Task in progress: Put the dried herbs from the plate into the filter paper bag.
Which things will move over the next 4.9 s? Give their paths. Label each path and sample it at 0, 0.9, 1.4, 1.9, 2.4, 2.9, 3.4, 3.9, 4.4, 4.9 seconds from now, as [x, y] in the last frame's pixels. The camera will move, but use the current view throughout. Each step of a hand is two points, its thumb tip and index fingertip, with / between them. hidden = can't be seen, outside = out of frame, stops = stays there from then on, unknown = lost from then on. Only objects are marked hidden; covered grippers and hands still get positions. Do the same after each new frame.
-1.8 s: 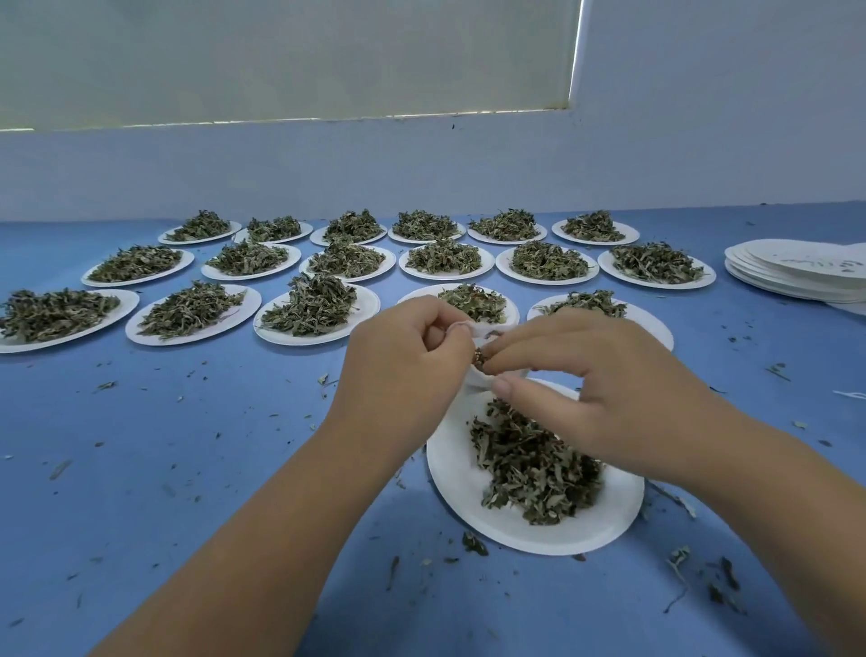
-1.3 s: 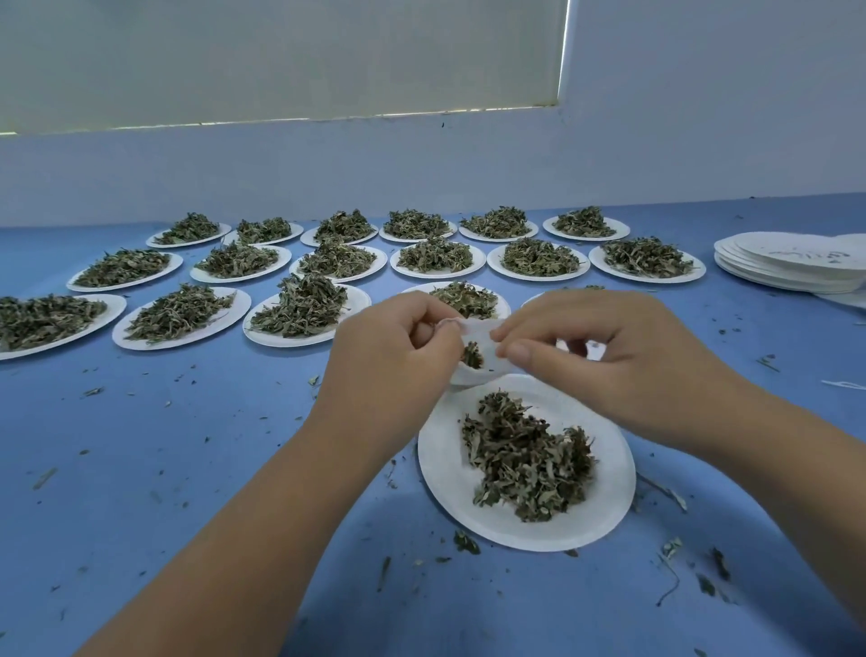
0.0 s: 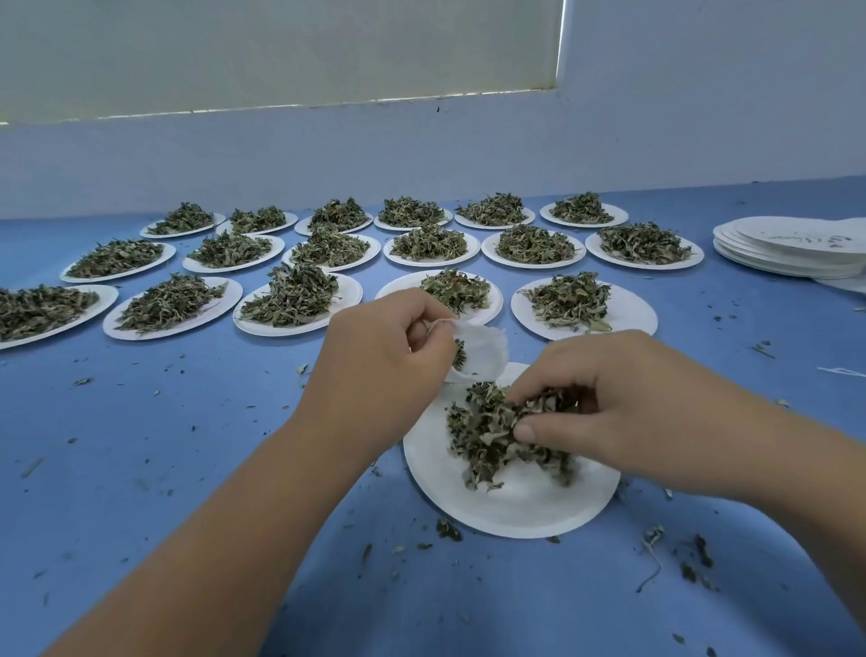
white filter paper bag: [476, 354] [498, 377] [493, 379] [478, 356] [484, 362] [483, 357] [490, 375] [454, 346] [446, 336] [449, 333]
left hand: [445, 322]/[462, 335] [485, 343]/[498, 353] [480, 340]/[498, 356] [453, 322]/[472, 338] [463, 327]/[483, 342] [472, 326]/[494, 334] [472, 329]/[493, 339] [432, 299]/[448, 315] [417, 293]/[437, 306] [418, 297]/[437, 310]
right hand: [506, 432]/[492, 415] [487, 382]/[498, 351] [504, 372]/[492, 363] [508, 365]/[509, 301] [499, 376]/[494, 354] [475, 383]/[452, 377] [471, 412]/[454, 382] [547, 389]/[514, 353] [540, 466]/[467, 438] [532, 448]/[483, 447]

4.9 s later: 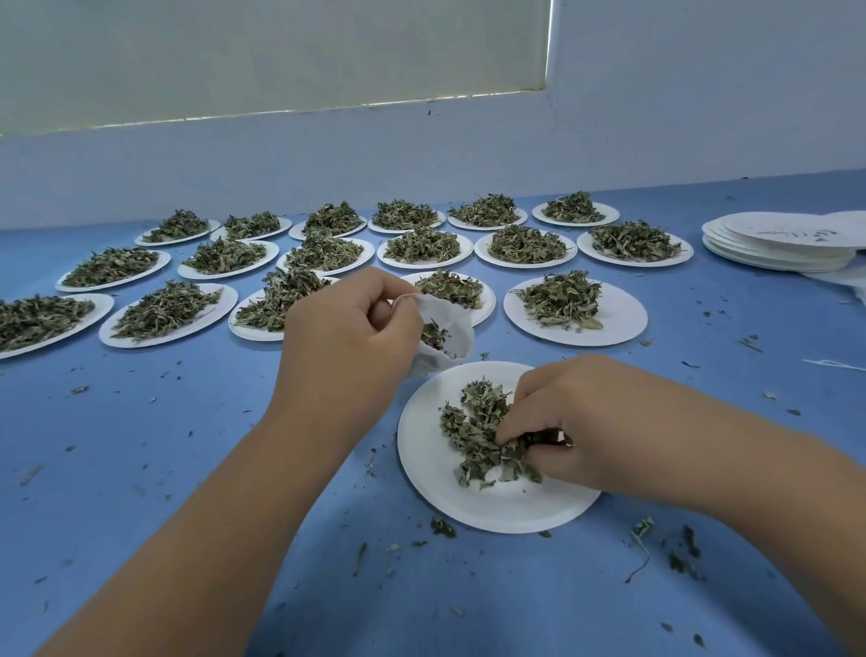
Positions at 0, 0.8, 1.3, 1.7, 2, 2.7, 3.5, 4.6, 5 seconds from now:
white filter paper bag: [440, 333] [473, 367] [489, 385] [488, 385] [473, 360] [476, 360] [456, 357] [434, 329] [439, 330]
pile of dried herbs: [492, 433] [487, 413] [493, 425] [490, 438] [476, 433] [476, 433] [476, 433] [476, 433] [467, 431]
left hand: [408, 299]/[427, 311] [446, 327]/[459, 340] [476, 342]/[489, 355] [472, 341]/[491, 355] [451, 323]/[470, 339] [454, 322]/[475, 332] [445, 306]/[465, 320] [403, 287]/[422, 303] [407, 290]/[424, 308]
right hand: [523, 444]/[475, 445] [507, 376]/[483, 361] [487, 383]/[481, 373] [479, 379]/[477, 360] [504, 333]/[496, 324] [489, 362]/[489, 355] [477, 389]/[456, 361] [438, 478]/[425, 386] [438, 466]/[416, 390]

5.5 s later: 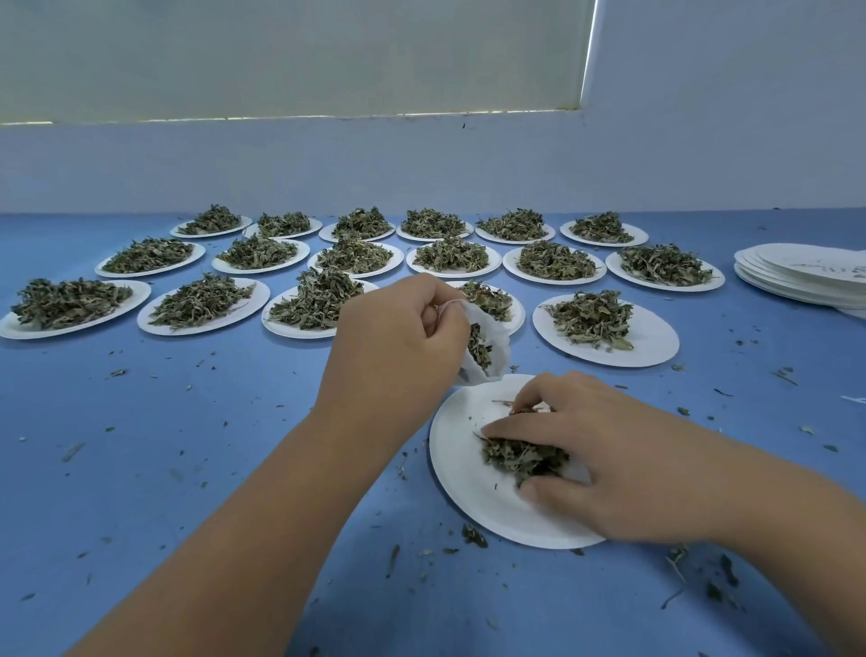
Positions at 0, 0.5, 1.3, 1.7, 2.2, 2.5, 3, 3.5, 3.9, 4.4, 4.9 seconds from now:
white filter paper bag: [483, 344] [484, 345] [506, 376] [522, 387] [527, 391] [527, 391] [523, 392] [527, 394] [526, 394] [523, 396] [508, 365]
pile of dried herbs: [524, 455] [520, 453] [572, 368] [563, 378] [563, 373] [561, 379] [547, 394] [553, 373] [550, 386] [547, 403] [523, 358]
left hand: [452, 304]/[473, 319] [453, 305]/[474, 318] [487, 330]/[499, 346] [513, 344]/[521, 356] [518, 350]/[529, 363] [515, 352]/[531, 365] [508, 349]/[531, 361] [510, 352]/[535, 361] [511, 352]/[540, 361] [515, 351]/[537, 362] [489, 325]/[509, 337]
right hand: [509, 484]/[464, 419] [499, 455]/[468, 437] [532, 381]/[520, 371] [514, 389]/[523, 358] [515, 396]/[537, 362] [516, 395]/[513, 374] [520, 376]/[516, 376] [519, 381]/[521, 366] [519, 379]/[512, 376] [526, 380]/[524, 380] [518, 389]/[530, 360]

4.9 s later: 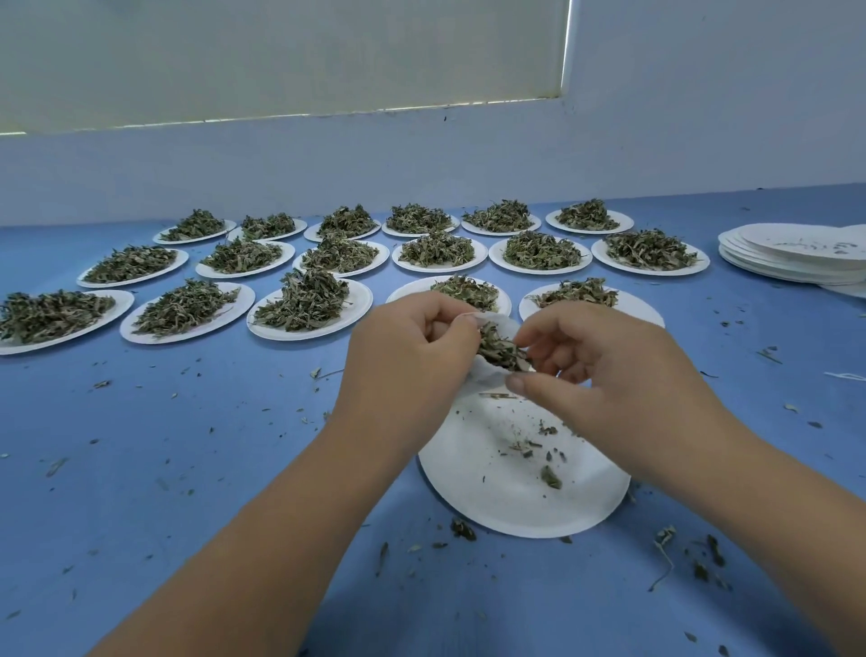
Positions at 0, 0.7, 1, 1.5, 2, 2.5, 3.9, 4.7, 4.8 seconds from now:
white filter paper bag: [490, 358] [503, 367] [511, 368] [511, 364] [474, 332] [465, 330] stops
pile of dried herbs: [501, 350] [507, 341] [518, 358] [513, 377] hidden hidden hidden hidden hidden
left hand: [469, 318]/[490, 329] [491, 330]/[513, 341] [493, 330]/[512, 346] [496, 323]/[509, 339] [455, 296]/[474, 307] [443, 288]/[462, 299] [430, 290]/[450, 305] [434, 292]/[452, 306] [435, 296]/[454, 310]
right hand: [501, 380]/[510, 351] [502, 370]/[489, 367] [499, 372]/[490, 361] [481, 344]/[477, 355] [454, 337]/[433, 324] [446, 306]/[441, 318] [550, 407]/[543, 399] [532, 439]/[513, 454] [537, 435]/[519, 456]

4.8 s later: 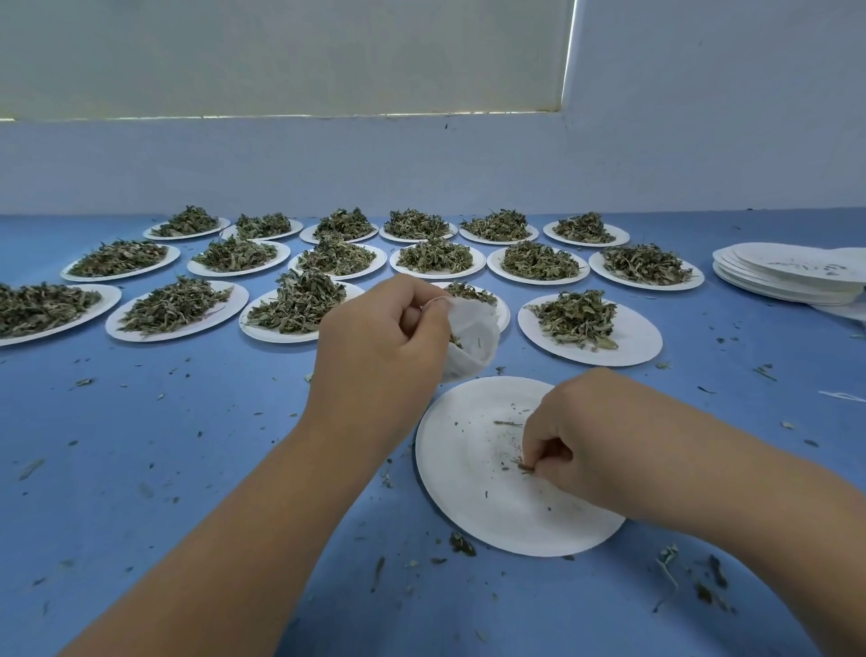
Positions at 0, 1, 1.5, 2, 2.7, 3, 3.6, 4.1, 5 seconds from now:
white filter paper bag: [468, 339] [518, 373] [513, 360] [512, 360] [509, 362] [517, 364] [525, 375] [562, 390] [572, 374]
left hand: [439, 302]/[458, 318] [490, 329]/[511, 343] [476, 319]/[501, 339] [475, 320]/[497, 335] [473, 319]/[496, 335] [476, 324]/[501, 341] [496, 331]/[515, 346] [540, 356]/[564, 367] [538, 343]/[569, 348]
right hand: [538, 448]/[519, 468] [499, 376]/[479, 371] [545, 440]/[541, 424] [562, 429]/[544, 446] [566, 431]/[551, 448] [569, 426]/[576, 449] [487, 361]/[512, 371] [506, 365]/[512, 375] [500, 370]/[480, 358]

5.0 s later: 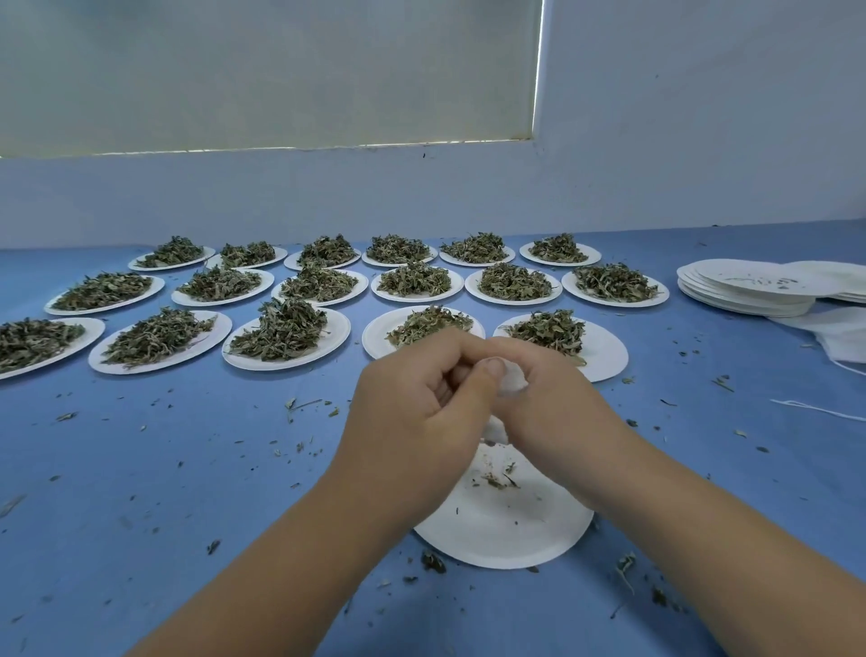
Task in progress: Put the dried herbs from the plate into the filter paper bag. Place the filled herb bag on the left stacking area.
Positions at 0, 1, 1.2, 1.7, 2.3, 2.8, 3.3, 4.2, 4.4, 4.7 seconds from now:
white filter paper bag: [501, 400] [275, 305] outside outside outside outside hidden hidden hidden hidden
white paper plate: [503, 488] [503, 488] [503, 488] [503, 488] [503, 488] [503, 488] [503, 488] [610, 365] [707, 322] [775, 247]
left hand: [495, 367]/[521, 371] [343, 391]/[301, 326] [86, 458]/[50, 387] outside outside outside [422, 410]/[421, 418] [524, 312]/[527, 313] [559, 342]/[571, 339] [562, 352]/[579, 349]
right hand: [464, 392]/[445, 382] [364, 322]/[349, 295] [19, 432]/[59, 397] outside outside outside [561, 367]/[540, 369] [707, 375]/[686, 360] [804, 348]/[793, 335] [847, 273]/[841, 263]

